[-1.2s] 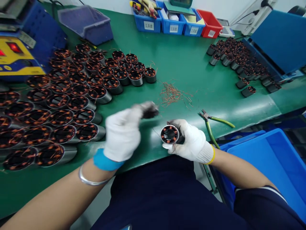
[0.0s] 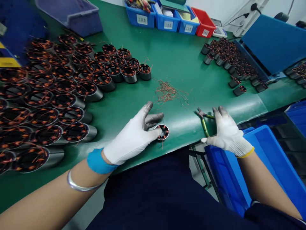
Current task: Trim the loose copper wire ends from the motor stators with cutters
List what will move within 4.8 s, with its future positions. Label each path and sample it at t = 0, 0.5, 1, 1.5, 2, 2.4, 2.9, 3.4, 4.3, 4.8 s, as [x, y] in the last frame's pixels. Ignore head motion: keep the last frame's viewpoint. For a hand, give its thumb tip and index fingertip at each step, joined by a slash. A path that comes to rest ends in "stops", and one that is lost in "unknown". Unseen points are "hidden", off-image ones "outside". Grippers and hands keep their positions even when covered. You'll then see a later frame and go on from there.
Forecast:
copper-wound motor stator: [162, 132] [161, 132] [161, 131] [162, 132] [162, 132] [163, 134] [163, 133] [163, 133] [211, 91] [243, 91]
copper-wound motor stator: [89, 91] [89, 91] [89, 91] [89, 91] [89, 91] [89, 91] [89, 91] [89, 91] [90, 89] [126, 106]
green-handled wire cutters: [204, 117] [206, 118] [190, 116] [175, 116] [174, 113] [170, 114] [170, 114] [176, 109] [198, 115] [198, 115]
left hand: [165, 127]/[151, 103] [159, 130]/[150, 105] [159, 125]/[151, 106] [159, 125]/[153, 105] [160, 128]/[151, 105] [161, 126]/[155, 107] [160, 124]/[155, 106] [158, 121]/[150, 102] [113, 98]/[101, 91] [132, 110]/[126, 109]
right hand: [200, 140]/[212, 109] [214, 128]/[213, 115] [199, 123]/[190, 106] [188, 120]/[176, 106] [186, 115]/[177, 106] [181, 116]/[170, 102] [181, 116]/[171, 103] [184, 115]/[181, 105] [203, 99]/[208, 94] [198, 107]/[201, 96]

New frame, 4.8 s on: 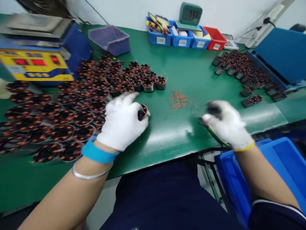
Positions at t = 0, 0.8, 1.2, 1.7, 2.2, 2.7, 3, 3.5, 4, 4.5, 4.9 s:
copper-wound motor stator: [142, 112] [172, 135] [171, 135] [174, 138] [173, 138] [175, 139] [176, 141] [177, 142] [177, 143] [180, 144] [183, 140]
left hand: [148, 115]/[143, 115] [176, 141]/[162, 105] [175, 141]/[161, 104] [176, 143]/[171, 109] [175, 145]/[173, 113] [178, 145]/[180, 127] [176, 145]/[183, 130] [178, 143]/[181, 140] [179, 143]/[182, 141] [179, 142]/[181, 142] [179, 148]/[179, 124]
right hand: [208, 115]/[211, 105] [176, 132]/[171, 123] [172, 131]/[171, 115] [198, 129]/[193, 122] [183, 147]/[180, 137] [186, 140]/[191, 148] [186, 136]/[190, 145] [189, 142]/[194, 151] [198, 136]/[198, 139] [181, 146]/[182, 148] [185, 144]/[186, 147]

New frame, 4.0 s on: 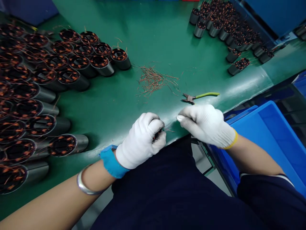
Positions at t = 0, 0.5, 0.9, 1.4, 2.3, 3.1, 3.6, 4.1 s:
copper-wound motor stator: [156, 134] [158, 134] [158, 130] [157, 128] [159, 136] [155, 134] [153, 133] [135, 116]
left hand: [161, 132]/[164, 130] [162, 131]/[163, 131] [156, 141]/[154, 110] [160, 148]/[156, 130] [146, 133]/[147, 140] [162, 137]/[159, 121] [163, 140]/[159, 126] [143, 120]/[141, 116]
right hand: [180, 120]/[183, 123] [162, 136]/[165, 137] [167, 132]/[169, 135] [170, 131]/[171, 133] [170, 135]/[174, 139] [167, 131]/[168, 134] [176, 129]/[172, 124] [204, 116]/[207, 93]

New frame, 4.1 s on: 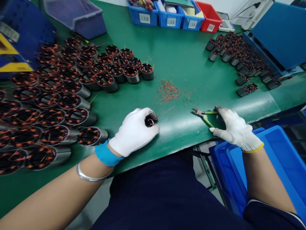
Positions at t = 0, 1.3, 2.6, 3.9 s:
green-handled wire cutters: [203, 114] [172, 119] [172, 120] [200, 118]
left hand: [156, 125]/[155, 122] [159, 116]/[159, 118] [157, 116]/[158, 117] [160, 131]/[157, 119]
right hand: [210, 130]/[215, 109] [175, 124]/[180, 119] [174, 124]/[179, 121] [190, 122]/[198, 110]

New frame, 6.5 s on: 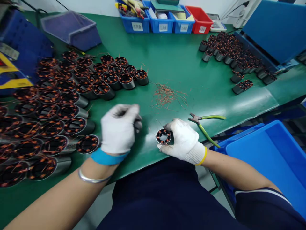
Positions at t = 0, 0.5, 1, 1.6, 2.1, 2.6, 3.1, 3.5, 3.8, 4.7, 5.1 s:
copper-wound motor stator: [164, 137] [163, 138] [161, 139] [162, 142] [162, 144] [158, 145] [157, 144] [159, 143] [163, 139] stops
green-handled wire cutters: [199, 120] [199, 120] [199, 120] [199, 120] [199, 120] [199, 120] [199, 120] [202, 119] [203, 112] [179, 123] [180, 118]
left hand: [139, 109]/[136, 115] [132, 105]/[133, 113] [137, 108]/[135, 115] [170, 149]/[162, 146] [159, 144]/[156, 139] [141, 109]/[142, 109] [163, 129]/[156, 115] [162, 137]/[153, 113] [168, 134]/[159, 111] stops
right hand: [160, 146]/[166, 131] [156, 148]/[165, 133] [157, 154]/[165, 133] [168, 119]/[168, 118] [170, 155]/[167, 132] [164, 163]/[163, 132] [211, 136]/[211, 109] [211, 127]/[211, 116] [205, 120]/[204, 103] [192, 127]/[182, 114] [191, 122]/[183, 113]

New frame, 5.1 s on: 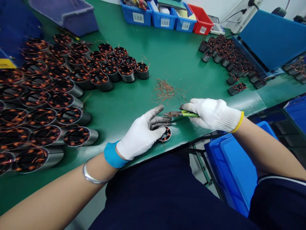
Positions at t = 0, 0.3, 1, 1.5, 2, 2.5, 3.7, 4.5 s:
copper-wound motor stator: [164, 134] [164, 133] [164, 133] [163, 133] [172, 125] [238, 88] [233, 90] [233, 90]
copper-wound motor stator: [81, 136] [81, 136] [81, 136] [81, 136] [81, 136] [81, 136] [155, 122] [159, 126]
green-handled wire cutters: [181, 114] [172, 114] [172, 114] [198, 112] stops
left hand: [170, 127]/[161, 107] [168, 129]/[161, 106] [168, 129]/[161, 105] [145, 107]/[133, 88] unknown
right hand: [191, 118]/[183, 110] [186, 118]/[175, 102] [185, 117]/[177, 105] [199, 118]/[202, 105] [174, 130]/[173, 123] [205, 95]/[202, 90] [161, 115]/[163, 109] [173, 119]/[175, 123]

